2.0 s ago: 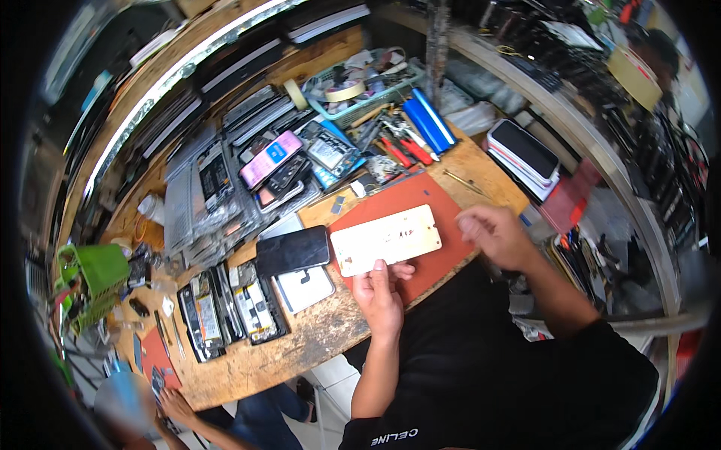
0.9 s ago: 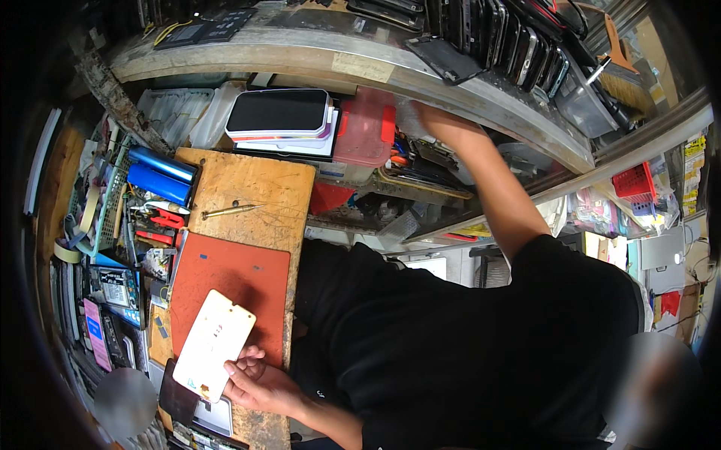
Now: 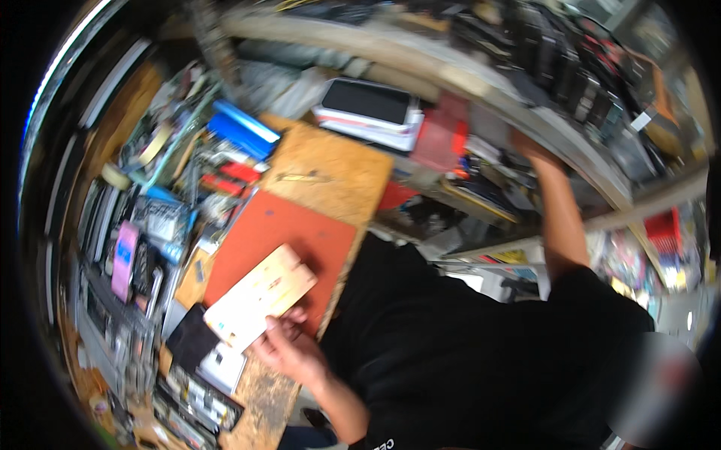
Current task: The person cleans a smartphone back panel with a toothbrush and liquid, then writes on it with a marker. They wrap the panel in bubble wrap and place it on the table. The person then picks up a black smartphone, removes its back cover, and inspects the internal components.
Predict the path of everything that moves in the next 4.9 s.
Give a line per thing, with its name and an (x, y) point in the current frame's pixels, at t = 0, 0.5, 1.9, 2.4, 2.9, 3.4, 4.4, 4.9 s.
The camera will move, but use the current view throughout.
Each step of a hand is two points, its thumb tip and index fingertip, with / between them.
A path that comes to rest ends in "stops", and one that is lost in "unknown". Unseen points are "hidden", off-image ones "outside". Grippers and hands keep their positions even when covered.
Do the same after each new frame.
copper-backed phone panel: (260, 297) (246, 381) (273, 249) (245, 208) (263, 267) (284, 300) (170, 247) hidden
bubble wrap pouch: (491, 126) (328, 181) (307, 300) (294, 292) (296, 301) (285, 304) (174, 246) (100, 193)
left hand: (264, 322)/(267, 311) (258, 407)/(244, 393) (266, 275)/(270, 264) (293, 308)/(266, 284) (292, 314)/(248, 293) (276, 322)/(212, 321) (257, 377)/(248, 371) (283, 356)/(273, 353)
right hand: (513, 117)/(517, 120) (361, 150)/(359, 140) (341, 184)/(327, 177) (269, 215)/(267, 214) (306, 256)/(305, 250) (291, 280)/(286, 278) (175, 227)/(173, 229) (104, 180)/(105, 180)

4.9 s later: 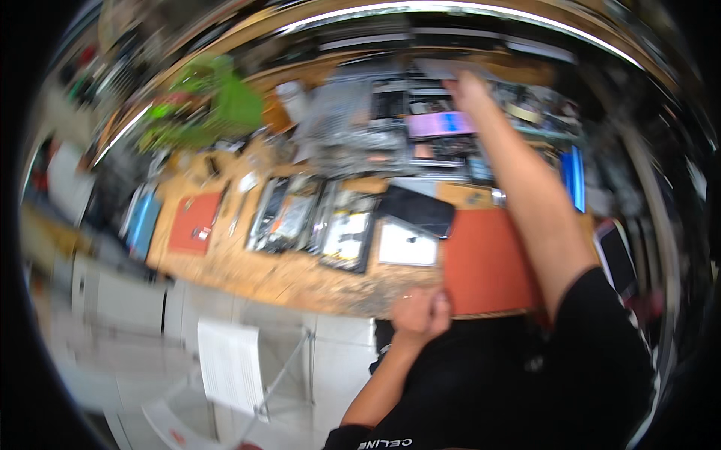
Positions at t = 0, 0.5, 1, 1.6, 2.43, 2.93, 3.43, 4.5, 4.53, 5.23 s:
black smartphone with cracked screen: (390, 100) (390, 100) (390, 100) (384, 104) (487, 232) (476, 261) (477, 269) (488, 270) stops
slim metal utility knife: (524, 210) (524, 210) (524, 210) (524, 210) (524, 210) (524, 210) (512, 211) (549, 244) (547, 241) (536, 239)
left hand: (438, 294)/(440, 285) (451, 292)/(449, 281) (432, 298)/(434, 291) (389, 118)/(356, 98) (445, 249)/(459, 240) (459, 277)/(465, 268) (456, 263)/(457, 259) (494, 291)/(496, 249) stops
right hand: (456, 71)/(453, 70) (459, 68)/(459, 71) (528, 242)/(523, 243) (519, 264)/(520, 264) (495, 268)/(486, 256) (498, 289)/(502, 284) (524, 214)/(525, 205) (526, 252)/(527, 247) (522, 252)/(523, 247) (512, 250)/(510, 246)

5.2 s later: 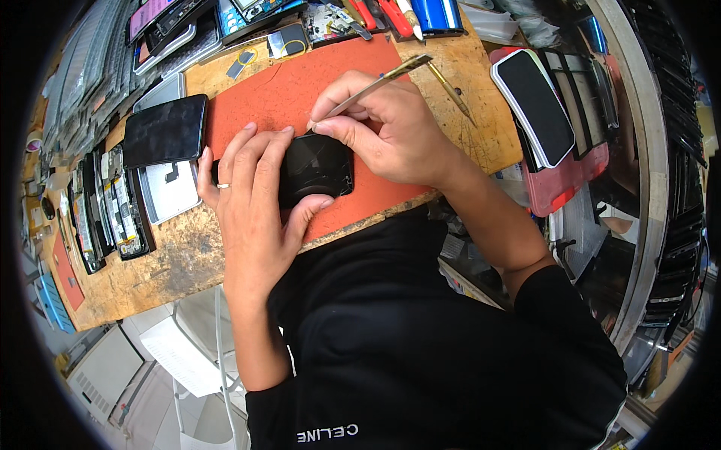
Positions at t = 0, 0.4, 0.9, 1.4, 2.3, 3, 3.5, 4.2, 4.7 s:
black smartphone with cracked screen: (291, 170) (290, 169) (291, 168) (290, 173) (287, 187) (287, 199) (300, 190) (325, 189) (337, 191)
slim metal utility knife: (370, 91) (368, 116) (362, 111) (372, 101) (392, 140) (390, 78) (286, 81) (336, 76) (372, 76)
left hand: (328, 198)/(288, 132) (329, 197)/(289, 131) (327, 196)/(291, 132) (323, 196)/(288, 136) (325, 211)/(301, 169) (323, 214)/(318, 199) (336, 206)/(335, 191) (364, 208)/(363, 196) (379, 218)/(378, 198)
right hand: (325, 123)/(318, 117) (322, 130)/(315, 126) (320, 127)/(316, 123) (326, 130)/(316, 126) (333, 161)/(322, 156) (409, 109)/(409, 97) (267, 107)/(264, 81) (87, 208)/(42, 232) unknown

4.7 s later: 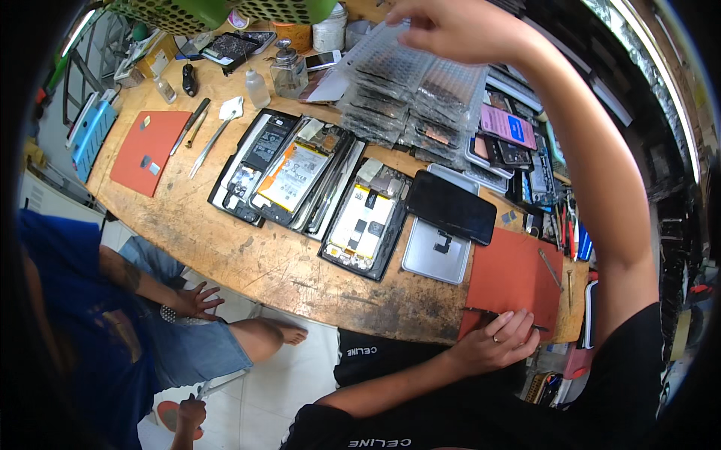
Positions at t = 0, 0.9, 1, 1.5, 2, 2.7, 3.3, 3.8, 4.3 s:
black smartphone with cracked screen: (507, 319) (510, 322) (509, 320) (500, 312) (496, 309) (512, 314) stops
thin clear plastic sheet: hidden hidden hidden hidden (564, 315) (532, 353) (530, 354) (529, 354) (523, 350)
left hand: (523, 343)/(532, 332) (525, 346)/(536, 333) (524, 345)/(535, 331) (509, 333)/(527, 321) (493, 333)/(512, 319) (492, 328)/(515, 321) (490, 330)/(512, 323) (494, 330)/(515, 324) (501, 331)/(514, 327)
right hand: (408, 40)/(391, 26) (351, 27)/(345, 24) (354, 21)/(348, 16) (416, 4)/outside (566, 299)/(570, 292) (532, 341)/(540, 335) (530, 343)/(537, 335) stops

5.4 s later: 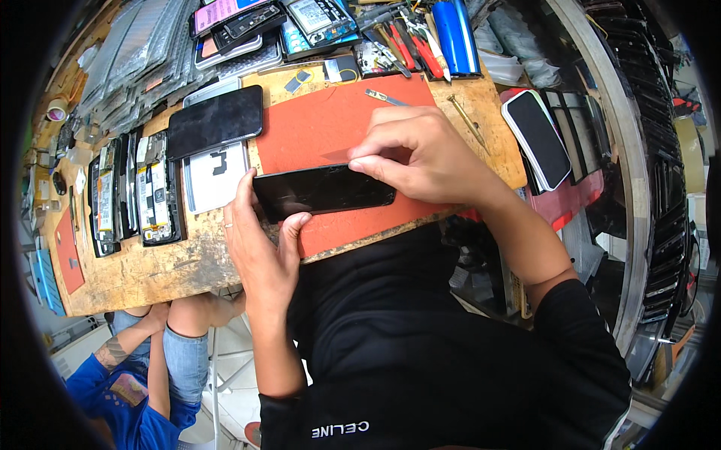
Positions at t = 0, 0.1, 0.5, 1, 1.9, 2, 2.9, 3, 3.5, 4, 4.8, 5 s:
black smartphone with cracked screen: (323, 191) (323, 192) (321, 191) (328, 184) (331, 183) (332, 181) (327, 150) (332, 152) (336, 156) (370, 163) (353, 168) (358, 183)
thin clear plastic sheet: (341, 155) (334, 157) (305, 159) (315, 147) (258, 163) (263, 160) (363, 89) (366, 90) (376, 100) (370, 95) (412, 132) (418, 180)
left hand: (303, 212)/(249, 171) (304, 212)/(250, 172) (308, 212)/(251, 170) (311, 214)/(257, 186) (309, 212)/(259, 186) (301, 209)/(257, 182) (356, 177)/(271, 122) (361, 180)/(278, 122) (365, 182)/(282, 126) (374, 192)/(322, 125) (321, 192)/(294, 142) (305, 182)/(293, 157)
right hand: (361, 166)/(360, 158) (352, 166)/(351, 158) (318, 168)/(323, 157) (327, 153)/(333, 149) (267, 171)/(273, 163) (270, 172)/(274, 162) (368, 100)/(371, 96) (374, 104)/(375, 96) (385, 109)/(389, 109) (380, 106)/(385, 104) (421, 142)/(418, 130) (427, 187)/(425, 179)

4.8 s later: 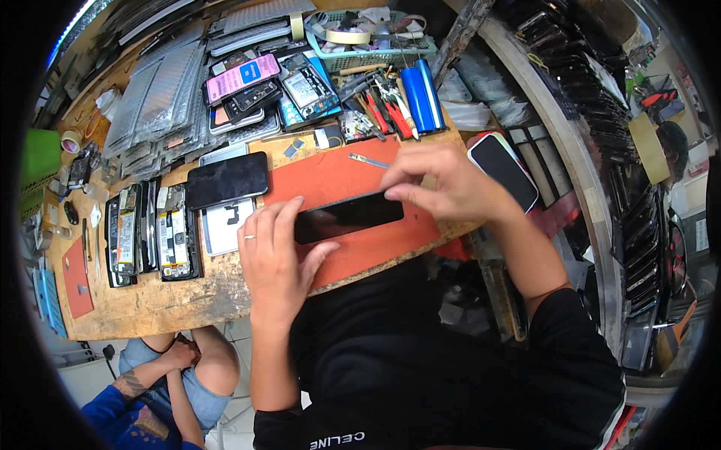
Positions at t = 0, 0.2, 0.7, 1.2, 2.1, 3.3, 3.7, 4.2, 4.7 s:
black smartphone with cracked screen: (341, 218) (346, 230) (353, 233) (338, 233) (327, 228) (332, 234) (330, 236) (337, 233) (342, 230)
thin clear plastic sheet: (384, 187) (394, 224) (373, 229) (336, 234) (319, 230) (312, 229) (305, 230) (319, 229) (354, 222)
left hand: (317, 239)/(295, 199) (304, 231)/(293, 211) (300, 227)/(312, 230) (295, 228)/(310, 225) (301, 236)/(308, 216) (313, 239)/(274, 196) (312, 239)/(260, 199) (309, 240)/(263, 201) (307, 244)/(273, 201)
right hand: (392, 193)/(389, 185) (401, 229)/(399, 223) (383, 234)/(392, 228) (351, 234)/(356, 229) (336, 231)/(342, 224) (327, 227)/(328, 223) (321, 228)/(321, 223) (337, 228)/(338, 224) (370, 223)/(378, 216)

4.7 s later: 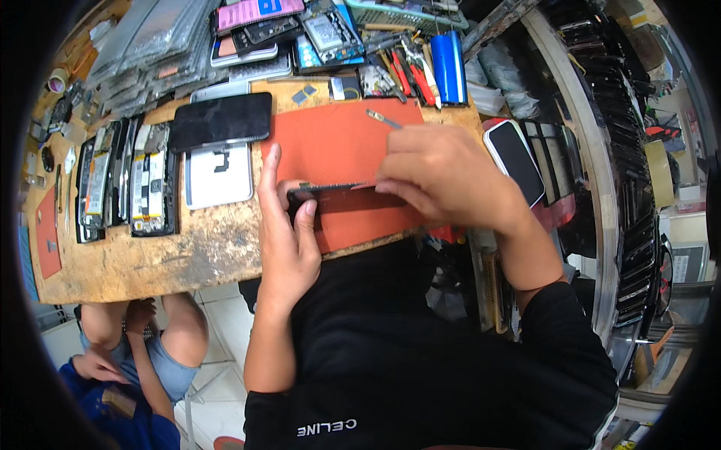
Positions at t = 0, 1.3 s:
right hand: (385, 188)/(395, 181) (415, 174)/(417, 166)

